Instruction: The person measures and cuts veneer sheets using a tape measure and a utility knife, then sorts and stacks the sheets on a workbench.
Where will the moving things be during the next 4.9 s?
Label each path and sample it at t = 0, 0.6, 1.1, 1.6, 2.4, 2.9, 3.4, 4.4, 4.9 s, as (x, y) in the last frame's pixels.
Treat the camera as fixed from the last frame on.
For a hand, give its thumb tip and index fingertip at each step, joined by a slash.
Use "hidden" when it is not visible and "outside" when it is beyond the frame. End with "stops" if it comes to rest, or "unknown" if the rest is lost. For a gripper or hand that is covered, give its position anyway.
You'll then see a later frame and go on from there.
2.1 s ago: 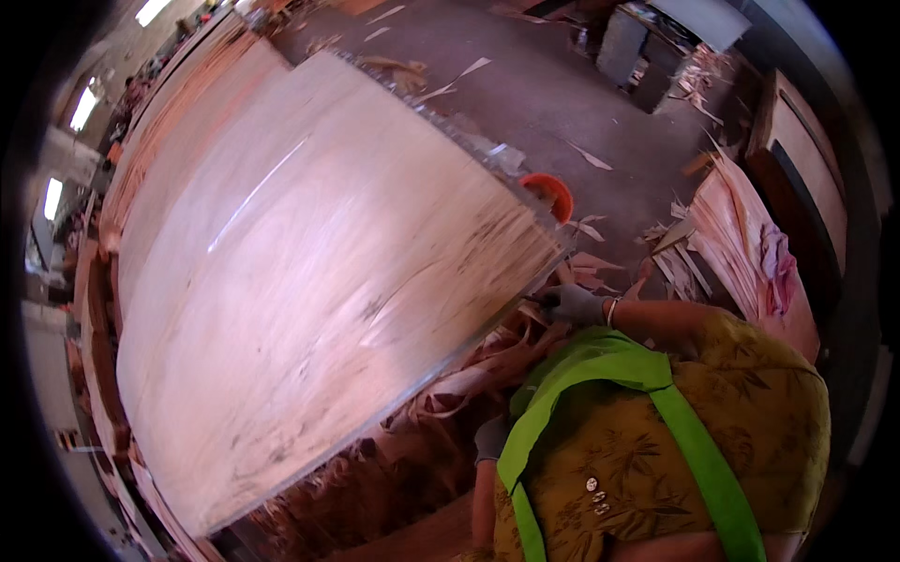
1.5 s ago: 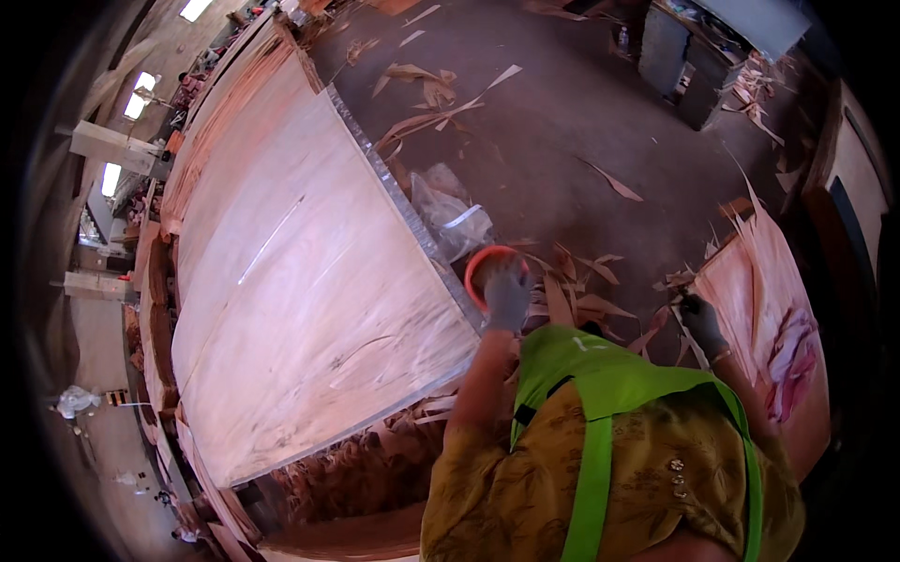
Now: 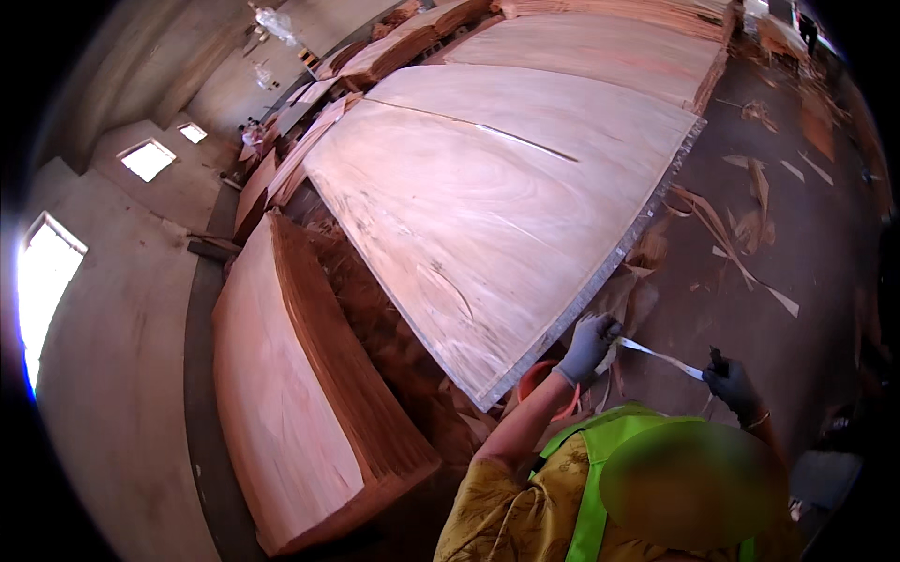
black utility knife: (717, 361) (746, 343) (712, 332) (679, 351) (620, 310) (571, 380) (578, 374) (545, 318) (477, 297)
white tape strip: (661, 357) (707, 360) (715, 369) (664, 371) (570, 376) (600, 349) (443, 519) (549, 365) (526, 332)
left hand: (619, 332)/(616, 332) (686, 366)/(687, 362) (676, 338)/(677, 320) (656, 380)/(660, 371) (547, 404)/(539, 405) (543, 399)/(536, 398) (425, 546)/(421, 549) (464, 388)/(463, 381) (468, 352)/(462, 336)
right hand: (703, 376)/(706, 379) (735, 358)/(740, 362) (704, 346)/(707, 347) (675, 364)/(677, 360) (607, 316)/(607, 325) (562, 386)/(560, 385) (569, 377)/(567, 376) (537, 340)/(548, 340) (481, 312)/(487, 313)

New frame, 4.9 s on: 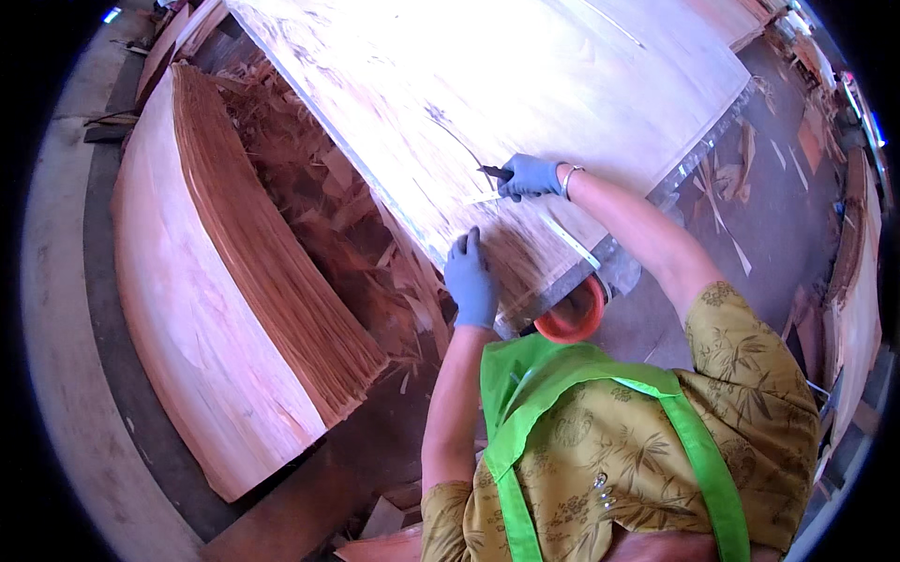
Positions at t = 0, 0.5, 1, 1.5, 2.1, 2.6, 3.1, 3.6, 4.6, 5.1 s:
black utility knife: (496, 173) (521, 179) (475, 119) (485, 110) (438, 105) (690, 58) (605, 311) (548, 367) (529, 371) (502, 359)
white tape strip: (565, 236) (562, 232) (543, 195) (550, 158) (482, 135) (601, 129) (611, 326) (532, 384) (517, 353) (540, 353)
left hand: (482, 254)/(475, 230) (493, 214)/(497, 193) (450, 166)/(447, 142) (445, 159)/(445, 137) (418, 130)/(417, 110) (380, 156)/(374, 127) (433, 390)/(424, 382) (436, 388)/(432, 380) (471, 324)/(467, 319) (489, 322)/(486, 324)
right hand: (501, 196)/(508, 198) (526, 201)/(535, 203) (474, 138)/(485, 142) (475, 129)/(484, 137) (439, 120)/(449, 123) (643, 81)/(637, 73) (620, 327)/(620, 323) (541, 379)/(549, 377) (528, 374)/(531, 370) (533, 396)/(538, 386)

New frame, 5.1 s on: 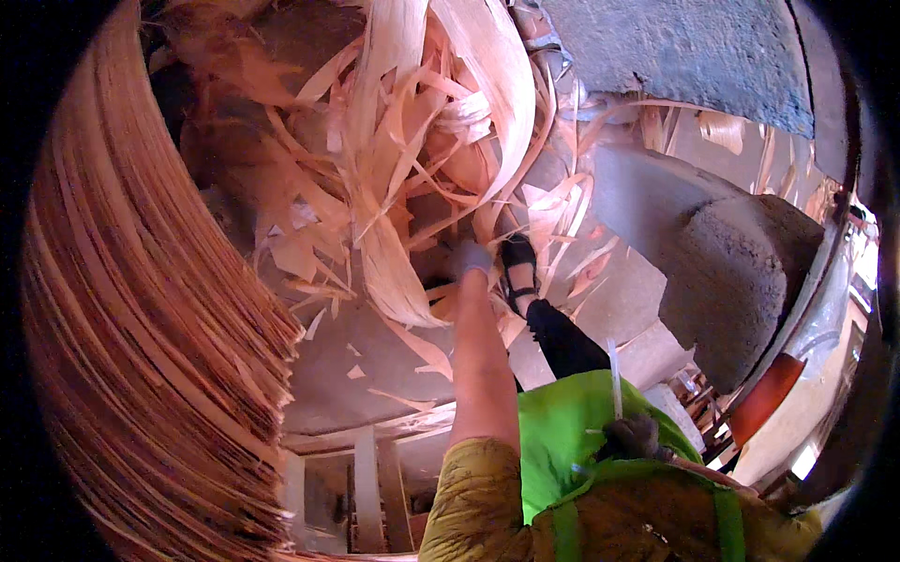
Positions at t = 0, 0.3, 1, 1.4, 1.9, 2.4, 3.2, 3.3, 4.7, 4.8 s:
black utility knife: (630, 449) (629, 454) (620, 477) (642, 558) outside hidden hidden hidden hidden hidden
white tape strip: (615, 379) (610, 374) (594, 496) outside outside hidden hidden hidden hidden hidden
narrow veneer scrap: (485, 218) (482, 264) hidden hidden hidden hidden hidden hidden hidden hidden
left hand: (484, 248)/(473, 248) (467, 261)/(474, 258) (556, 550)/(564, 538) outside outside unknown
right hand: (599, 454)/(605, 435) (593, 442)/(594, 421) (593, 503)/(576, 504) outside outside unknown

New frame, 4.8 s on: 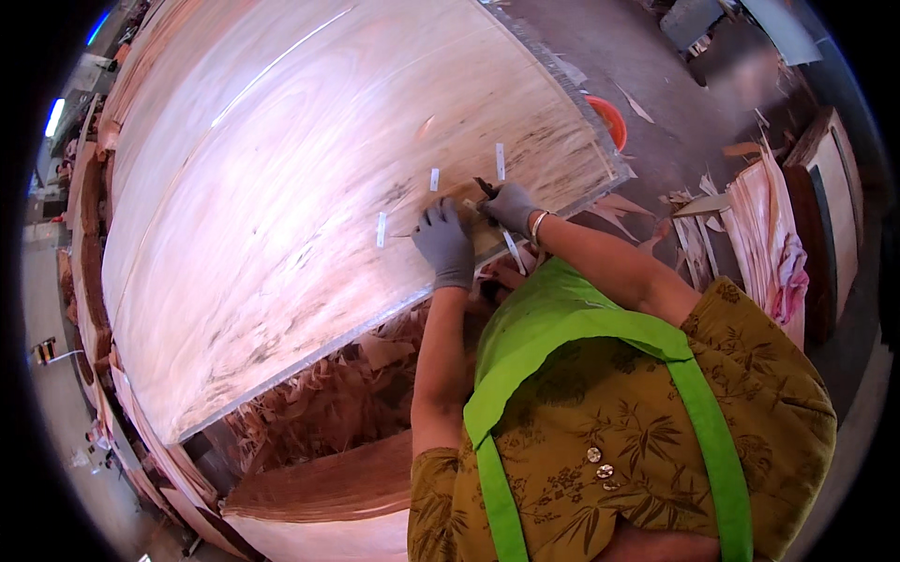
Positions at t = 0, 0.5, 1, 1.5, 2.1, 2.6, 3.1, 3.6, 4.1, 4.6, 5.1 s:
black utility knife: (485, 188) (509, 210) (647, 139) (598, 111) (461, 201) (468, 197) (466, 197) (227, 505) (159, 521) (148, 522) (143, 523)
white tape strip: (512, 247) (515, 254) (668, 185) (629, 149) (606, 132) (606, 132) (606, 132) hidden hidden hidden hidden
left hand: (460, 219)/(451, 200) (471, 232)/(478, 213) (449, 264)/(444, 236) (448, 257)/(427, 252) (457, 231)/(443, 235) (470, 216)/(469, 215) (446, 277)/(439, 273) (440, 396)/(423, 407) (403, 458)/(396, 465) (372, 457)/(370, 461) (296, 475)/(293, 475)
right hand: (475, 207)/(487, 213) (492, 233)/(497, 236) (635, 151)/(634, 150) (594, 124)/(597, 109) (467, 210)/(472, 202) (465, 205)/(475, 200) (468, 203)/(473, 198) (259, 544)/(279, 526) outside (158, 546)/(162, 547) (137, 525)/(139, 526)

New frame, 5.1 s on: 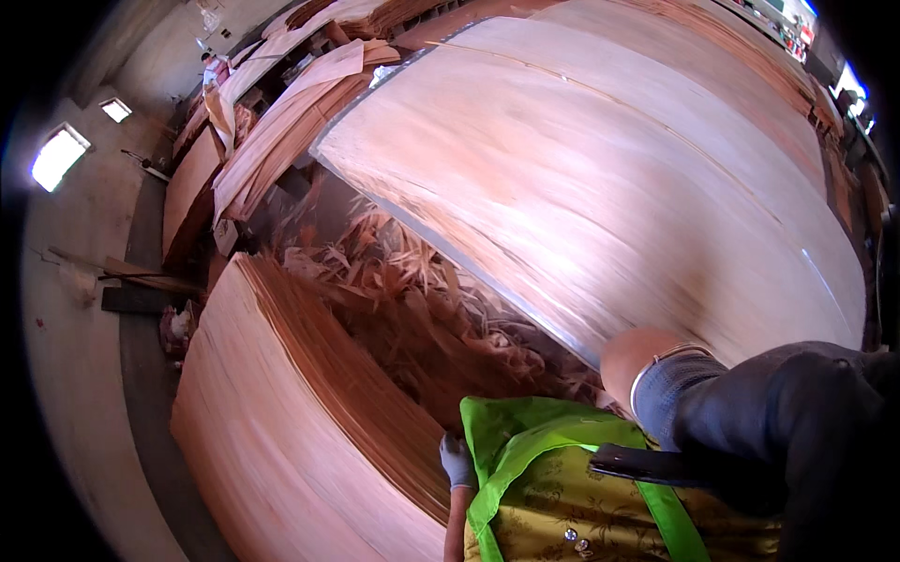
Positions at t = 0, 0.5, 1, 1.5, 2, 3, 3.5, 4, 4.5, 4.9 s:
black utility knife: (661, 466) (420, 195) (470, 230) (477, 219) (346, 148) (345, 156) (377, 88) (424, 59) (438, 54) (448, 51)
large pale veneer sheet: (619, 176) (619, 176) (619, 176) (619, 176) (619, 176) (619, 176) (619, 176) (619, 176) (500, 17) (477, 26)
long thin wooden stick: (626, 105) (626, 105) (626, 105) (626, 105) (626, 105) (626, 105) (626, 105) (626, 105) (504, 30) (523, 32)
left hand: (461, 439)/(450, 429) (352, 351)/(345, 345) (296, 279)/(297, 276) (296, 172)/(302, 168) (290, 141)/(296, 137) (373, 77)/(379, 77) (423, 44)/(430, 46) (469, 21)/(479, 16) (505, 29)/(506, 29) (502, 9)/(507, 12)
right hand: (760, 494)/(739, 505) (408, 201)/(404, 201) (471, 210)/(465, 222) (468, 214)/(474, 224) (345, 142)/(343, 146) (349, 154)/(344, 155) (376, 87)/(374, 88) (427, 55)/(427, 61) (435, 47)/(432, 50) (448, 48)/(452, 52)

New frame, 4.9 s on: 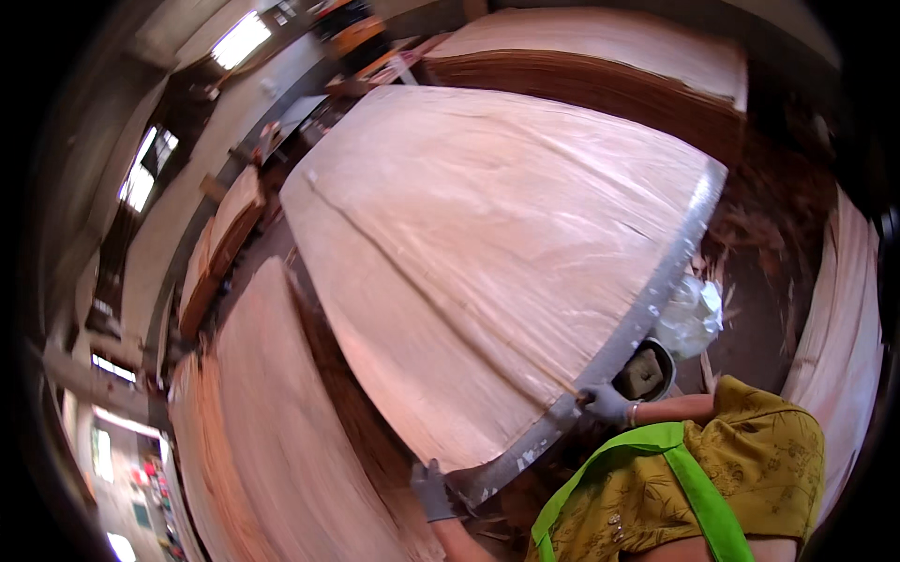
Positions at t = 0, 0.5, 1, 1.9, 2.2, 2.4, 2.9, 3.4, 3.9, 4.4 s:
black utility knife: (584, 398) (577, 422) (582, 420) (659, 240) (728, 170) (751, 142) (762, 63) (750, 26) (740, 17) (733, 17)
large pale veneer sheet: (492, 246) (521, 204) (513, 214) (592, 163) (649, 135) (675, 123) (679, 49) (664, 31) (667, 18) (679, 20)
long thin wooden stick: (436, 302) (416, 317) (422, 295) (510, 182) (572, 124) (613, 98) (777, 138) (764, 77) (756, 59) (752, 53)
left hand: (434, 464)/(429, 460) (581, 298)/(574, 302) (528, 407)/(525, 404) (679, 376)/(680, 370) (720, 322)/(727, 316) (743, 282)/(743, 282) (736, 164)/(741, 173) (682, 127)/(677, 118) (673, 97)/(665, 95) (693, 74)/(686, 78)
right hand: (583, 407)/(577, 398) (580, 433)/(585, 431) (579, 430)/(574, 430) (658, 255)/(659, 262) (728, 179)/(728, 189) (752, 149)/(751, 158) (757, 64)/(755, 69) (745, 25)/(746, 32) (737, 19)/(739, 22) (730, 19)/(732, 21)

